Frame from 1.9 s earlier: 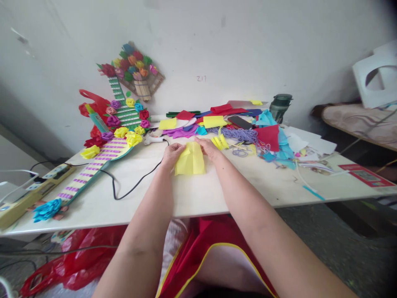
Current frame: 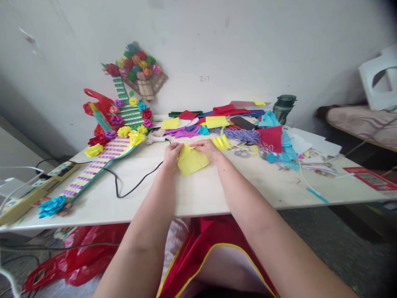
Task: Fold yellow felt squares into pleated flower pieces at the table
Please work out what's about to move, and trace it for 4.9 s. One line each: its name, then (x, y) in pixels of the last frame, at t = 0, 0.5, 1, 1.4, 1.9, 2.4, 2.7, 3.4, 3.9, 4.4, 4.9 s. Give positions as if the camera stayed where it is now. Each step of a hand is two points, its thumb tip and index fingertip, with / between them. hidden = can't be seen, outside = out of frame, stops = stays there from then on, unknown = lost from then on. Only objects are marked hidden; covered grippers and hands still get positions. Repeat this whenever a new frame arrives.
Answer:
left hand: (184, 145)/(183, 149) (184, 145)/(183, 149) (187, 146)/(184, 149) (189, 145)/(185, 150) (189, 145)/(187, 148) (188, 145)/(186, 150) (189, 145)/(184, 151) (191, 147)/(187, 151) stops
right hand: (194, 149)/(189, 146) (194, 150)/(189, 148) (195, 150)/(189, 150) (196, 144)/(193, 148) (192, 148)/(193, 150) (190, 150)/(196, 150) (189, 151)/(195, 152) (191, 146)/(197, 150) (190, 150)/(196, 151) stops

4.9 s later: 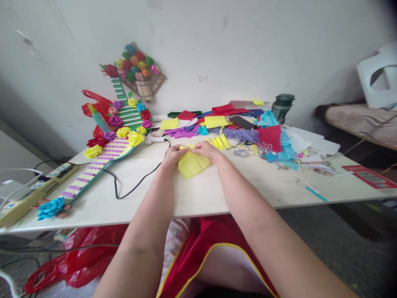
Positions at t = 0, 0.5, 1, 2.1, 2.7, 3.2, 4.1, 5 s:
yellow felt square: (193, 162) (193, 163) (193, 163) (195, 161) (193, 151) stops
left hand: (190, 150)/(188, 150) (190, 148)/(187, 150) (189, 146)/(187, 152) (192, 150)/(187, 153) (186, 144)/(182, 149) (187, 147)/(183, 152) (183, 146)/(183, 150) (183, 145)/(183, 149)
right hand: (190, 151)/(194, 153) (189, 151)/(194, 153) (189, 150)/(195, 153) (193, 147)/(195, 148) (194, 140)/(196, 144) (191, 149)/(194, 148) (194, 144)/(191, 141) (192, 145)/(189, 141)

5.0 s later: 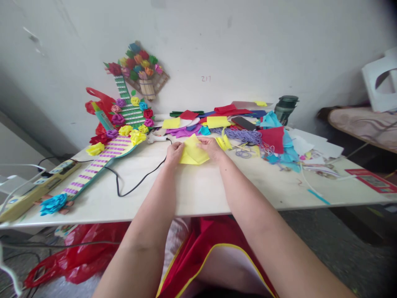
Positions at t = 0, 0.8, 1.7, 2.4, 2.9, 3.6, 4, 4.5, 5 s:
right hand: (195, 145)/(192, 140) (198, 148)/(190, 146) (196, 140)/(194, 144) (193, 146)/(197, 150) stops

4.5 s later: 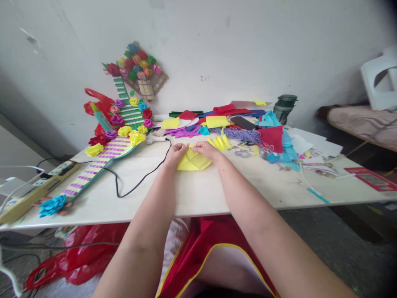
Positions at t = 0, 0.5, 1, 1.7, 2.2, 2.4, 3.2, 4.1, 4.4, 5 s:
yellow felt square: (193, 159) (192, 158) (193, 158) (188, 150) (190, 151) stops
left hand: (190, 145)/(187, 150) (189, 145)/(185, 149) (189, 145)/(185, 150) (178, 139)/(175, 146) (184, 142)/(184, 145) (185, 143)/(181, 148) (184, 144)/(182, 147) (186, 144)/(184, 146) (185, 144)/(183, 146) (184, 146)/(183, 146)
right hand: (190, 149)/(194, 152) (191, 148)/(195, 150) (192, 146)/(198, 150) (190, 144)/(195, 148) (193, 144)/(200, 147) (193, 142)/(198, 147) (195, 145)/(198, 146) (197, 142)/(198, 145) (197, 146)/(196, 145) (198, 146)/(195, 144)

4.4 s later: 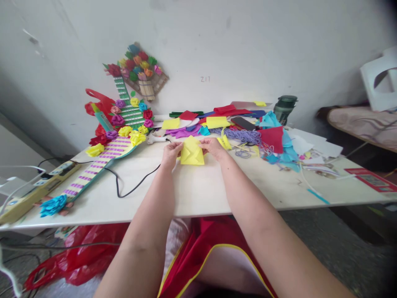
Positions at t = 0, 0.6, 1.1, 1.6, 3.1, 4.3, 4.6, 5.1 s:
left hand: (186, 144)/(184, 146) (184, 146)/(183, 146) (183, 147)/(183, 144) (183, 147)/(183, 146) (191, 149)/(188, 146) (190, 148)/(186, 150) (188, 146)/(185, 150) (192, 149)/(186, 152)

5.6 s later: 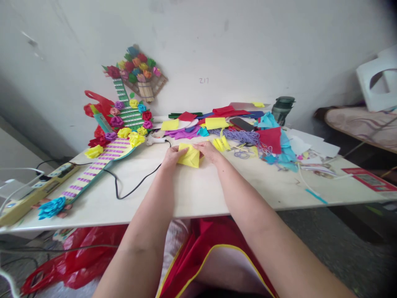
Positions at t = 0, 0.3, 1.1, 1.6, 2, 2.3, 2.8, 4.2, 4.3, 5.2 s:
left hand: (189, 150)/(188, 150) (189, 149)/(188, 149) (190, 150)/(184, 136) (189, 151)/(191, 145) (192, 154)/(191, 147) (191, 154)/(192, 147) (192, 157)/(193, 149) (190, 154)/(188, 149) stops
right hand: (190, 146)/(194, 151) (190, 146)/(194, 151) (194, 147)/(196, 148) (195, 146)/(196, 147) (195, 146)/(196, 147) (195, 146)/(196, 147) (195, 147)/(196, 149) (198, 147)/(192, 139) (199, 148)/(192, 140) (196, 160)/(187, 154)

